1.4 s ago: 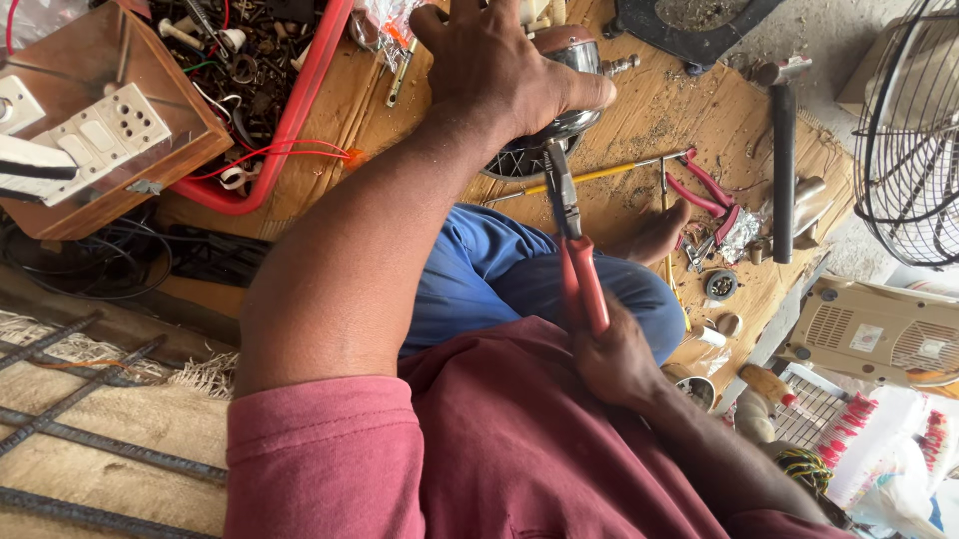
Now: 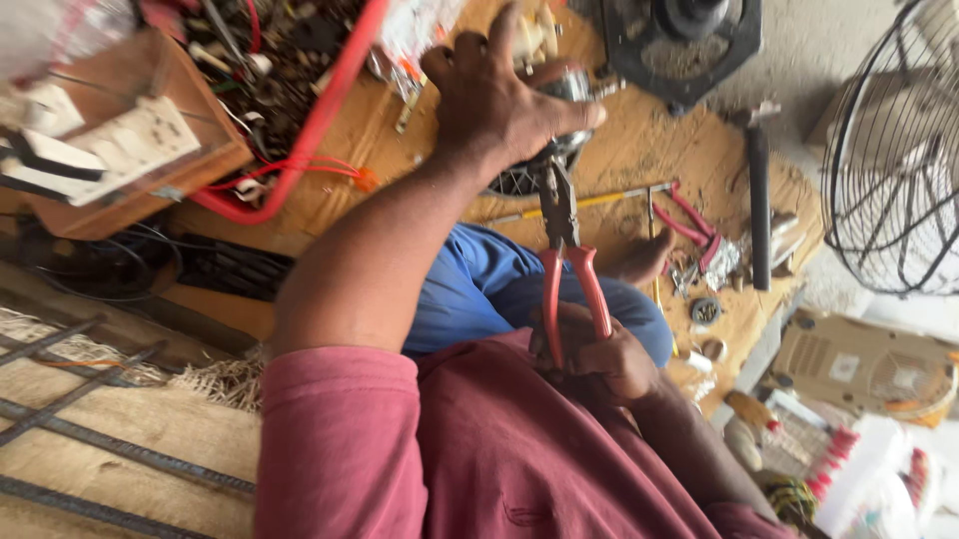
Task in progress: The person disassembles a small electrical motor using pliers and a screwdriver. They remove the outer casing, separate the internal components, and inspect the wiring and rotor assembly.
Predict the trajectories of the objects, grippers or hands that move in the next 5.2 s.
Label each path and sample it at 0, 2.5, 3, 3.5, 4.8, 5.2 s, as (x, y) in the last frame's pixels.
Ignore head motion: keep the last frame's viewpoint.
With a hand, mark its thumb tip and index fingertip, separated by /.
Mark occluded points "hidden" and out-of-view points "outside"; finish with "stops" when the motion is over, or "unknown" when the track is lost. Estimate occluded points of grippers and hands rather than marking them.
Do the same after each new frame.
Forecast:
black electric fan motor: (551, 108) hidden (556, 110) (537, 109) (525, 124) (526, 127)
red-handled combination pliers: (566, 252) (553, 254) (567, 257) (592, 283) (589, 294) (555, 269)
right hand: (581, 366)/(544, 322) (546, 367)/(514, 326) (566, 334)/(563, 305) (594, 357)/(592, 317) (597, 370)/(580, 362) (570, 351)/(545, 347)

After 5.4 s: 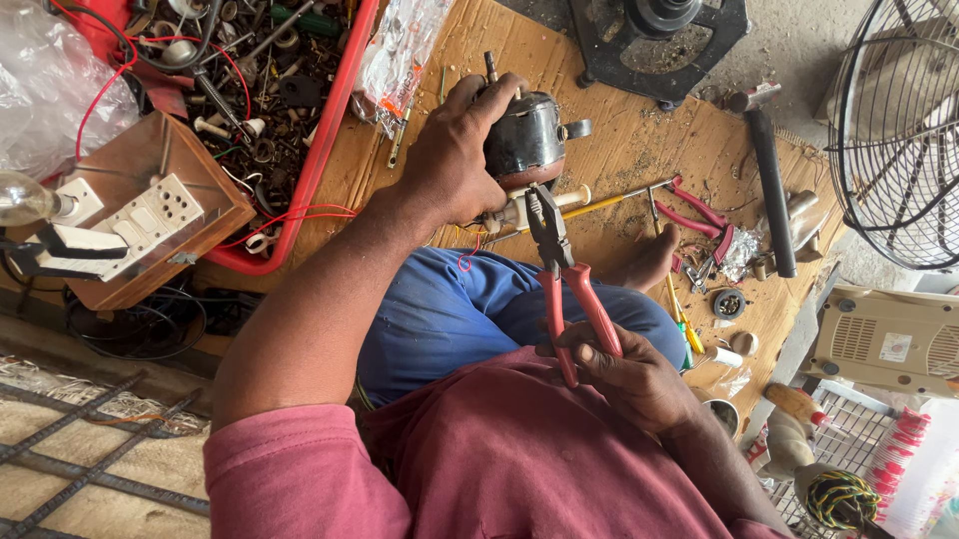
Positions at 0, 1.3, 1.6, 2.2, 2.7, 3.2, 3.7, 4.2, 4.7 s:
red-handled combination pliers: (562, 271) (559, 269) (558, 266) (577, 259) (583, 251) (613, 250) (599, 259) (607, 254) (595, 257)
left hand: (498, 198)/(517, 77) (503, 200)/(514, 82) (509, 191)/(510, 69) (517, 201)/(501, 68) (517, 193)/(511, 71) (539, 201)/(519, 65) (547, 178)/(518, 81) stops
right hand: (585, 351)/(560, 342) (578, 379)/(545, 348) (566, 365)/(546, 350) (609, 341)/(595, 293) (604, 333)/(603, 291) (628, 326)/(635, 270) (608, 350)/(603, 302) (635, 335)/(628, 301) (608, 314)/(597, 279)

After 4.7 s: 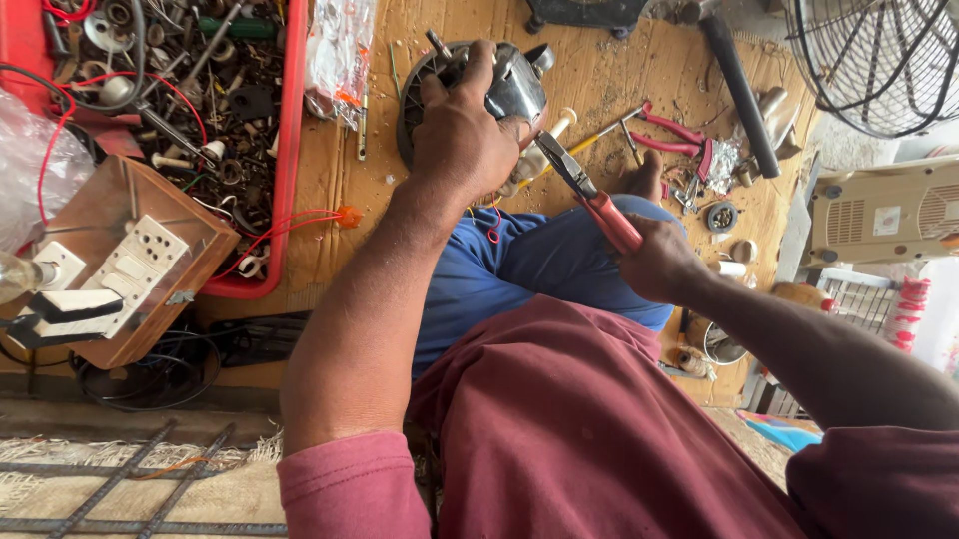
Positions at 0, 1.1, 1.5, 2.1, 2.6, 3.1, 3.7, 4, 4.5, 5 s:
black electric fan motor: (506, 96) (475, 106) (483, 98) (509, 71) (477, 89) (487, 82) (492, 88) (498, 87) (517, 90) (523, 91)
red-handled combination pliers: (595, 201) (628, 257) (634, 245) (636, 249) (823, 278) (659, 233) (599, 180) (601, 177) (600, 186) (599, 194)
left hand: (532, 126)/(480, 36) (491, 150)/(427, 104) (510, 148)/(488, 60) (531, 94)/(502, 39) (474, 62)/(439, 60) (541, 45)/outside (544, 72)/(500, 18) (547, 73)/(510, 38) (560, 74)/(512, 20) (555, 77)/(518, 25)
right hand: (620, 252)/(602, 221) (657, 310)/(650, 302) (656, 305)/(649, 300) (659, 307)/(649, 299) (806, 346)/(772, 318) (685, 300)/(669, 289) (624, 247)/(620, 236) (631, 244)/(626, 225) (627, 259)/(616, 249) (620, 280)/(614, 240)

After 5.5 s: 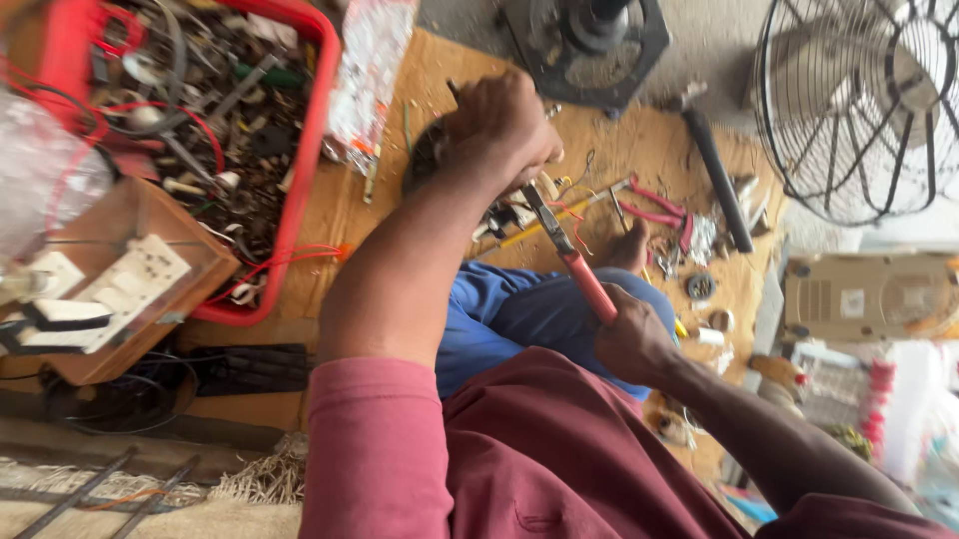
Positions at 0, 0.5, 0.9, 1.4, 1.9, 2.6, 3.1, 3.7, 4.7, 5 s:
black electric fan motor: (506, 157) (503, 139) (579, 196) (514, 174) (391, 162) (485, 170) (487, 171) (494, 170) (477, 162) (476, 161)
red-handled combination pliers: (571, 256) (568, 239) (631, 305) (614, 320) (614, 266) (570, 272) (555, 268) (578, 250) (567, 233) (565, 230)
left hand: (554, 148)/(522, 99) (507, 179)/(483, 167) (567, 225)/(548, 223) (509, 204)/(485, 181) (389, 165)/(365, 159) (513, 179)/(487, 155) (511, 175)/(488, 156) (523, 166)/(491, 120) (493, 146)/(476, 106) (493, 145)/(474, 102)
right hand: (602, 316)/(595, 296) (603, 312)/(593, 293) (645, 361)/(635, 327) (626, 384)/(617, 344) (611, 331)/(600, 328) (585, 339)/(582, 335) (566, 329)/(564, 325) (597, 316)/(616, 250) (600, 277)/(600, 246) (603, 276)/(608, 248)

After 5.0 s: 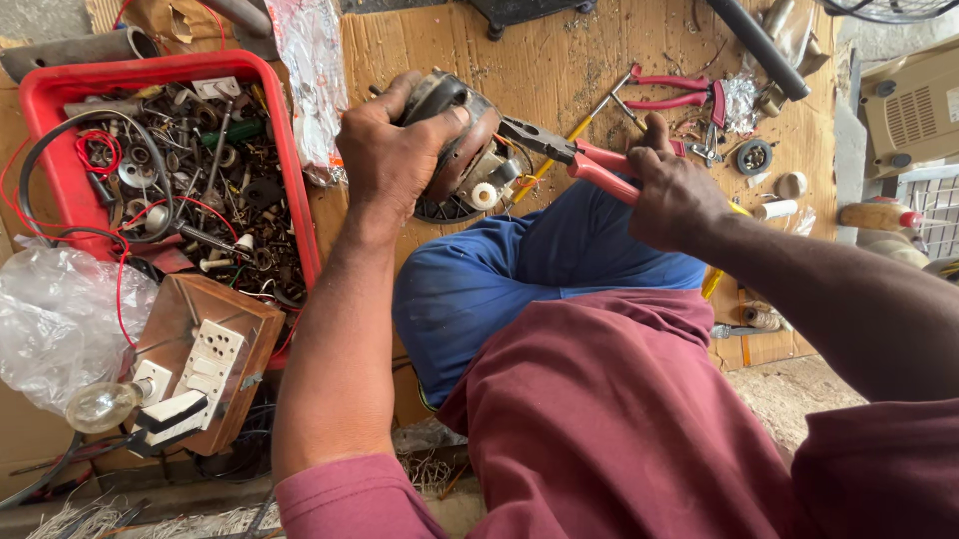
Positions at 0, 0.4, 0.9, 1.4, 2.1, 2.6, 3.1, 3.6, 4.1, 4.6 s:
black electric fan motor: (450, 135) (448, 140) (440, 149) (439, 152) (438, 151) (440, 151) (444, 148) (441, 146) (451, 139) (450, 136)
red-handled combination pliers: (578, 157) (576, 163) (576, 196) (573, 224) (568, 226) (566, 234) (577, 210) (572, 209) (579, 195) (580, 188)
left hand: (457, 113)/(424, 73) (454, 120)/(439, 91) (439, 140)/(421, 92) (441, 156)/(418, 100) (440, 160)/(416, 102) (438, 164)/(415, 108) (440, 145)/(415, 95) (440, 144)/(410, 97) (451, 129)/(416, 84) (451, 124)/(417, 81)
right hand: (634, 191)/(632, 157) (604, 195)/(635, 159) (637, 255)/(600, 191) (641, 297)/(602, 272) (632, 298)/(581, 262) (618, 316)/(594, 309) (627, 273)/(604, 232) (599, 274)/(588, 211) (607, 260)/(598, 206) (632, 269)/(611, 210)

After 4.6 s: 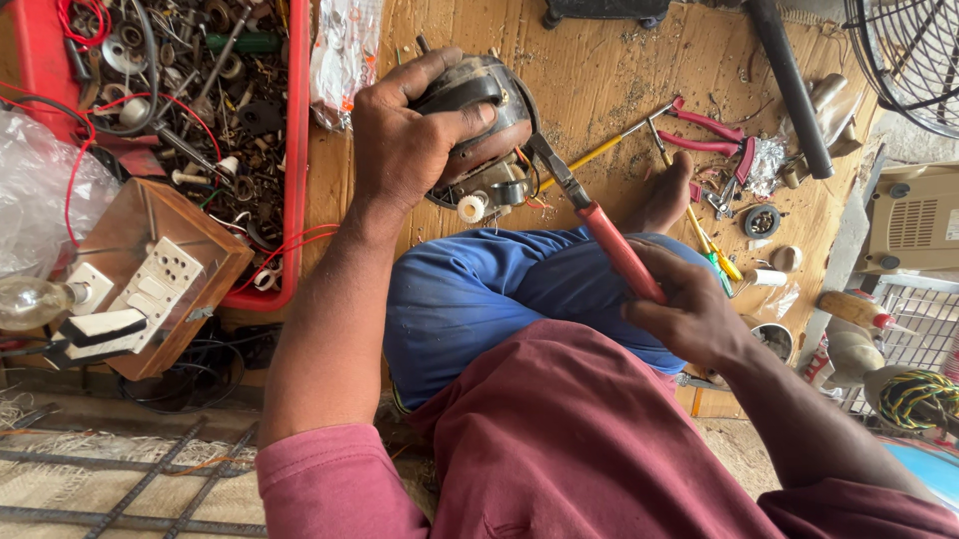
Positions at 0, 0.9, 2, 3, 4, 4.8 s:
red-handled combination pliers: (589, 211) (583, 218) (569, 226) (556, 242) (593, 205) (573, 232)
left hand: (481, 112)/(456, 54) (498, 116)/(478, 57) (468, 121)/(450, 58) (464, 129)/(453, 67) (487, 105)/(478, 75) (462, 123)/(457, 75)
right hand: (617, 307)/(613, 241) (618, 289)/(610, 251) (611, 324)/(586, 281) (580, 358)/(556, 333) (619, 281)/(641, 203) (623, 301)/(574, 269)

